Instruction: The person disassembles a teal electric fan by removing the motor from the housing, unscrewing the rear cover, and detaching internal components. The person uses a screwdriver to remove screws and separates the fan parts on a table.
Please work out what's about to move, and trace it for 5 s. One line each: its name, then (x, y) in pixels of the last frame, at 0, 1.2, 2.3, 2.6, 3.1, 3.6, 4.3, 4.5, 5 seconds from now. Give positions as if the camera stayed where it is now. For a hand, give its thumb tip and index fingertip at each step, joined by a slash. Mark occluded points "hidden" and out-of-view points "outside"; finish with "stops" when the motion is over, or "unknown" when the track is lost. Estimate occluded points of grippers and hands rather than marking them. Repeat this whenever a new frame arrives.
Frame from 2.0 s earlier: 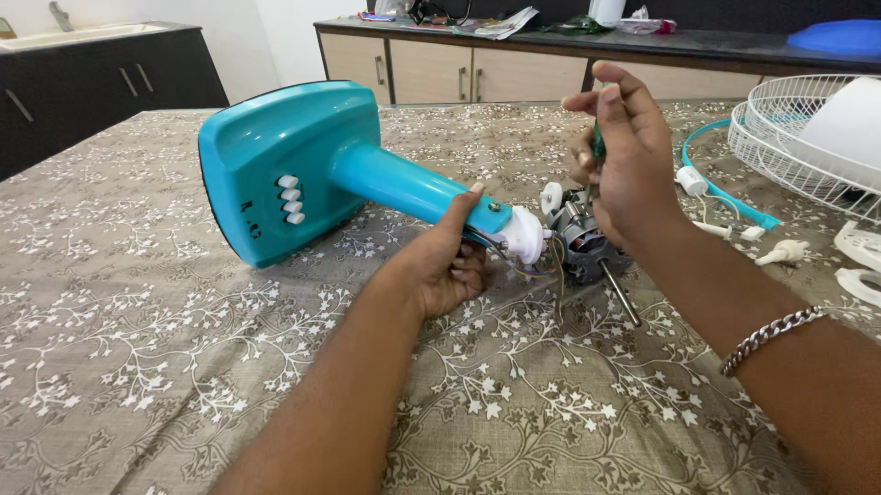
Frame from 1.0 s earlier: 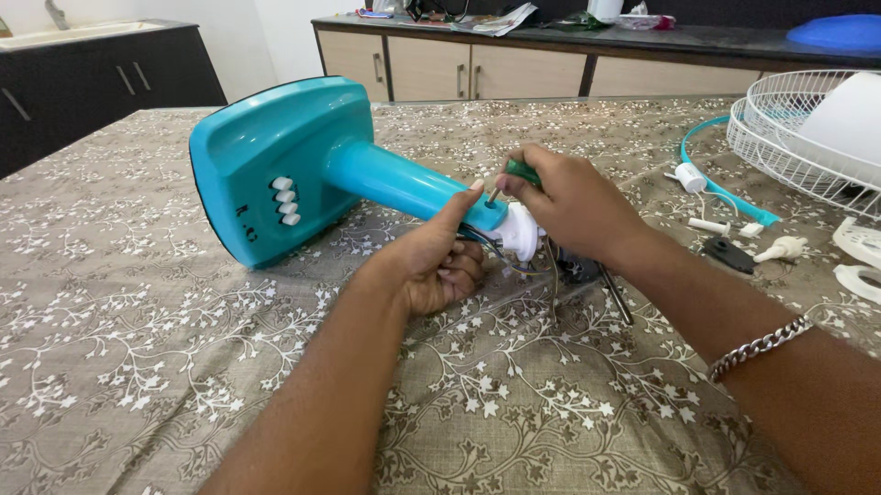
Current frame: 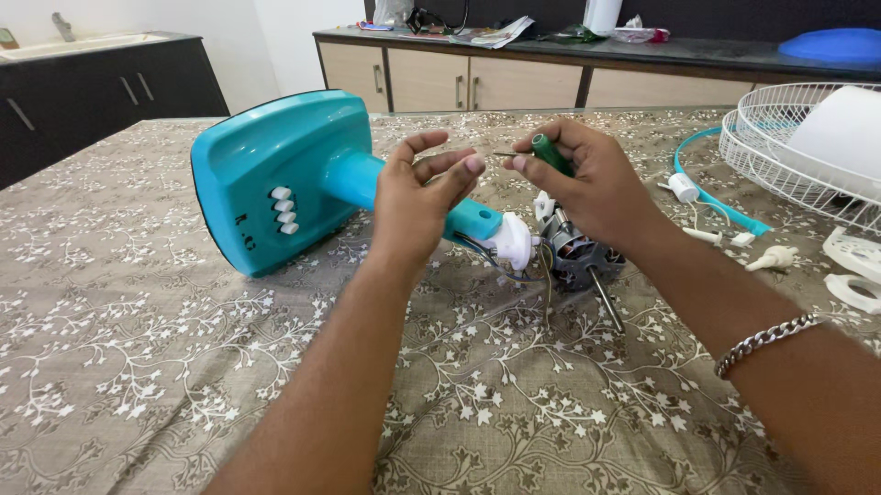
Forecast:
green-handled screwdriver: (552, 155) (539, 171) (549, 168) (547, 172) (542, 176) (552, 163) (542, 179) (534, 184) (555, 166)
small metal bolt: (504, 155) (498, 175) (506, 180) (508, 176) (508, 176) (508, 175) (496, 185) (494, 188) (510, 170)
left hand: (470, 165)/(446, 143) (502, 189)/(495, 164) (492, 192)/(478, 162) (490, 191)/(492, 179) (491, 193)/(472, 158) (499, 201)/(480, 158) (477, 182)/(482, 175) (478, 182)/(481, 176) (490, 198)/(468, 160)
right hand: (525, 164)/(519, 157) (513, 181)/(509, 177) (518, 179)/(518, 181) (516, 184)/(515, 178) (518, 184)/(511, 191) (523, 173)/(530, 187) (511, 188)/(509, 189) (508, 193)/(510, 204) (525, 172)/(522, 188)

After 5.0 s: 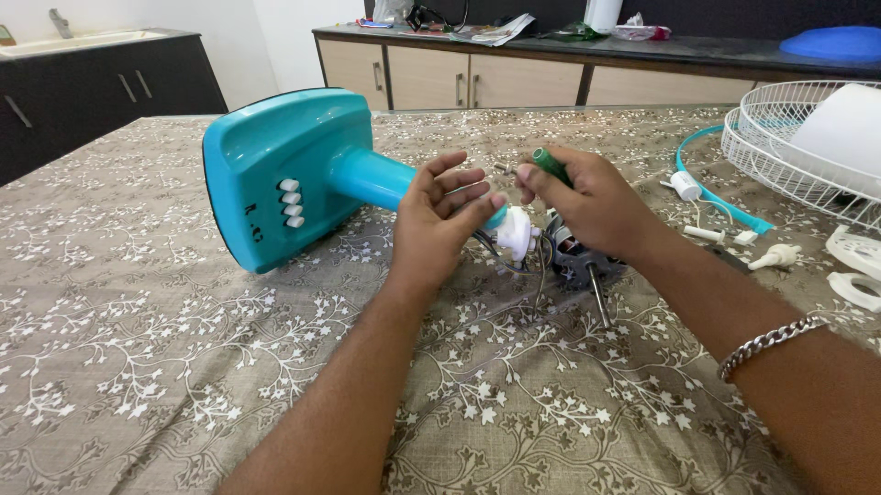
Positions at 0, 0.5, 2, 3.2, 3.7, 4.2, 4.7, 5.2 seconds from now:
small metal bolt: (507, 170) (499, 188) (501, 174) stops
left hand: (487, 199)/(465, 160) (488, 187)/(482, 167) (484, 184)/(480, 176) stops
right hand: (522, 172)/(519, 189) (517, 180)/(525, 196) (505, 183)/(518, 150) (515, 180)/(526, 150) (513, 176)/(528, 146) (502, 194)/(524, 154) (505, 199)/(525, 155) (511, 179)/(525, 151)

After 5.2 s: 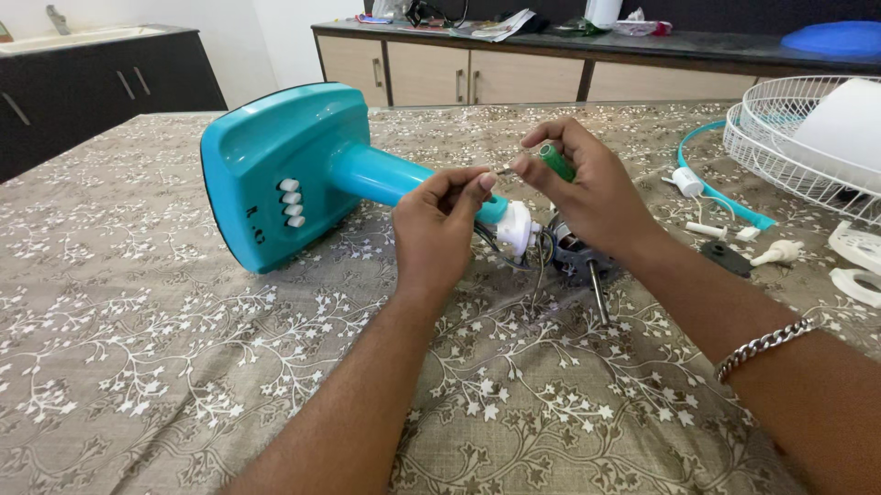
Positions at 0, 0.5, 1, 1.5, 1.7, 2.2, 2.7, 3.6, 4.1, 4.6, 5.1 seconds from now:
teal fan base with stand: (311, 175) (311, 175) (311, 175) (311, 175) (311, 175) (311, 175) (311, 175) (311, 171) (314, 169) (293, 172) (263, 187)
metal fan motor with white mount: (580, 254) (580, 254) (580, 254) (580, 254) (580, 254) (580, 254) (580, 254) (580, 254) (580, 254) (580, 254) (572, 225)
green-handled screwdriver: (557, 162) (557, 163) (550, 170) (555, 162) (552, 168) (544, 182) (549, 176) (683, 112) (752, 198) (706, 172) (639, 205)
small metal bolt: (504, 170) (498, 172) (501, 173) (501, 172) (502, 169) (497, 184) (501, 181) (624, 128) hidden hidden hidden
left hand: (487, 180)/(486, 175) (483, 180)/(484, 176) (484, 178)/(485, 175) (484, 176)/(483, 174) (482, 174)/(483, 169) (481, 173)/(475, 189) (491, 184)/(483, 185) (377, 168)/(377, 192) (462, 184)/(468, 201) (448, 183)/(459, 191) (418, 184)/(425, 197)
right hand: (513, 177)/(527, 148) (511, 176)/(521, 154) (504, 193)/(520, 150) (509, 178)/(525, 149) (505, 185)/(519, 155) (504, 197)/(508, 184) (506, 189)/(507, 185) (632, 133)/(629, 124) (731, 217)/(726, 206) (668, 186)/(684, 183) (600, 231)/(604, 190)

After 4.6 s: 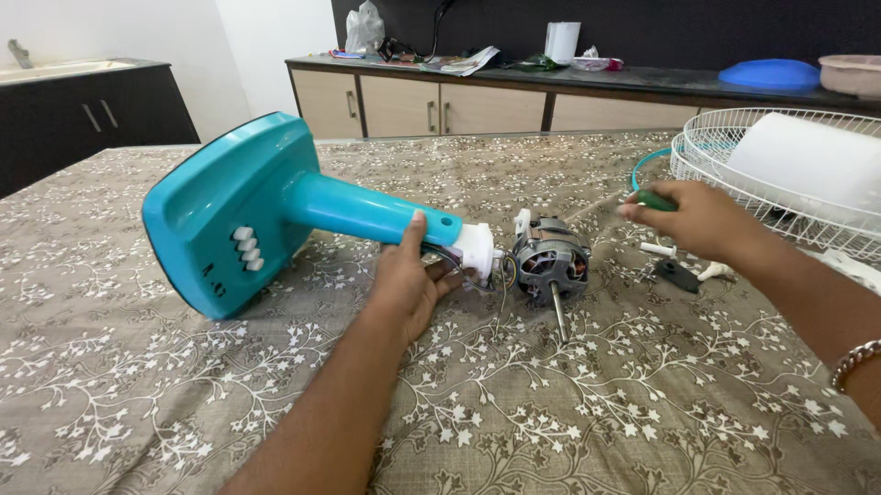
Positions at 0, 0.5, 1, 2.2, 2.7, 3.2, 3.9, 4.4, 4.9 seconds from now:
teal fan base with stand: (264, 213) (235, 227) (245, 225) (256, 210) (237, 215) (230, 213) (230, 221) (198, 241) (170, 251)
metal fan motor with white mount: (549, 258) (532, 257) (531, 254) (520, 247) (488, 232) (481, 224) (503, 227) (486, 246) (497, 241)
green-handled screwdriver: (657, 201) (595, 234) (598, 224) (569, 244) (536, 223) (530, 217) (560, 218) (534, 230) (643, 210)
left hand: (417, 218)/(429, 224) (389, 219)/(397, 230) (443, 263)/(413, 218) (235, 220)/(201, 150) (222, 219)/(184, 155) (230, 216)/(190, 155) (219, 208)/(185, 158) (207, 242)/(172, 186) (503, 237)/(473, 185)
right hand: (623, 215)/(639, 211) (560, 261)/(564, 221) (561, 241)/(560, 216) (524, 286)/(549, 229) (496, 261)/(513, 212) (489, 257)/(510, 208) (529, 265)/(529, 207) (509, 283)/(506, 229) (623, 221)/(617, 201)

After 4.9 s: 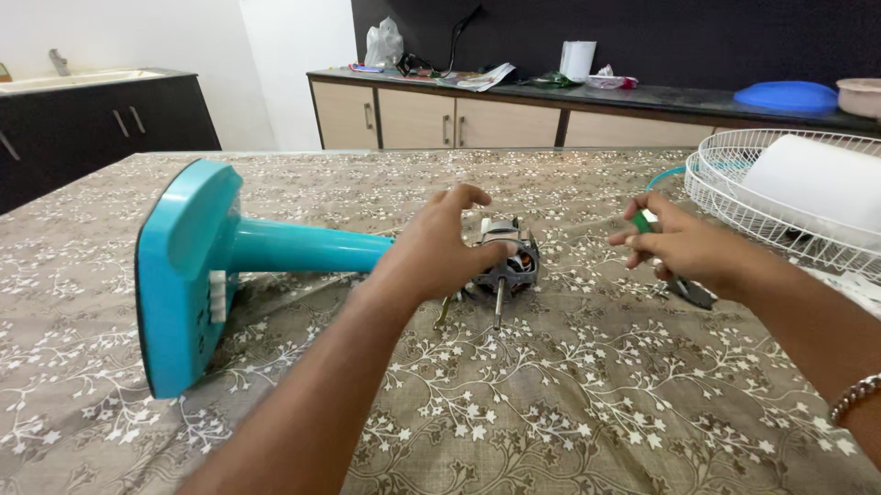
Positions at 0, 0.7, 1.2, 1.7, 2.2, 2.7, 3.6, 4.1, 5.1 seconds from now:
teal fan base with stand: (220, 264) (220, 264) (220, 264) (194, 270) (185, 291) (403, 267) (465, 243) (479, 239) (507, 195)
metal fan motor with white mount: (505, 257) (505, 257) (487, 259) (487, 258) (461, 218) hidden hidden hidden hidden
green-handled screwdriver: (644, 227) (635, 294) (634, 297) (632, 301) (630, 304) (630, 304) (630, 304) (631, 304) (517, 198)
left hand: (506, 250)/(478, 200) (438, 150)/(407, 111) (136, 133)/(176, 160) (170, 137)/(224, 181) (151, 124)/(186, 170) (317, 150)/(326, 213) (416, 217)/(382, 208) (421, 228)/(397, 213) (452, 229)/(433, 208)
right hand: (624, 237)/(619, 218) (598, 283)/(603, 264) (459, 290)/(483, 210) (481, 294)/(471, 231) (472, 248)/(447, 198) (517, 209)/(514, 199) (567, 199)/(579, 195) (606, 291)/(623, 280) (527, 194)/(517, 187)

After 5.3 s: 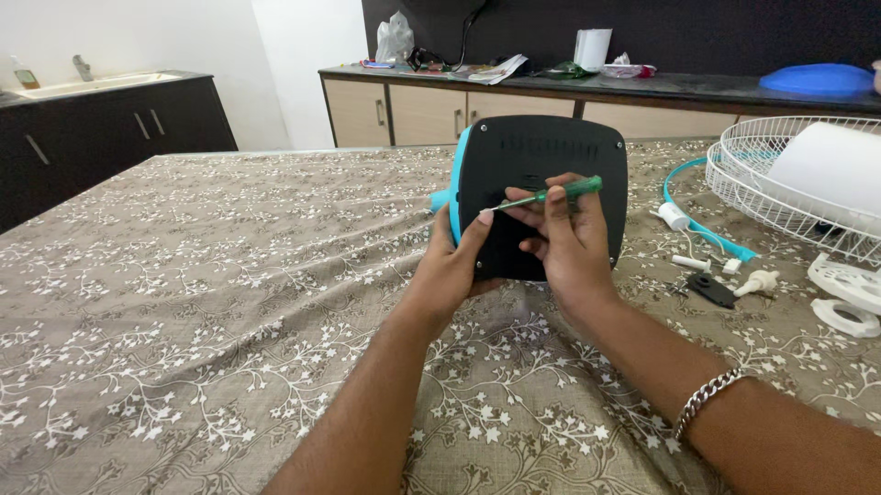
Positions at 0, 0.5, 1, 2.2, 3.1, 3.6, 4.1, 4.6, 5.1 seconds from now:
teal fan base with stand: (537, 193) (489, 157) (504, 157) (512, 164) (502, 161) (506, 163) (505, 164) stops
green-handled screwdriver: (553, 193) (521, 245) (521, 249) (502, 255) (482, 266) (492, 279) (483, 267) stops
left hand: (482, 214)/(466, 202) (415, 207)/(427, 203) (435, 207)/(455, 215) (446, 211)/(458, 221) (433, 212)/(450, 219) stops
right hand: (559, 190)/(549, 188) (504, 251)/(520, 232) (498, 253)/(519, 235) (483, 264)/(504, 223) (479, 270)/(468, 247) (468, 283)/(467, 253) (480, 279)/(478, 258) stops

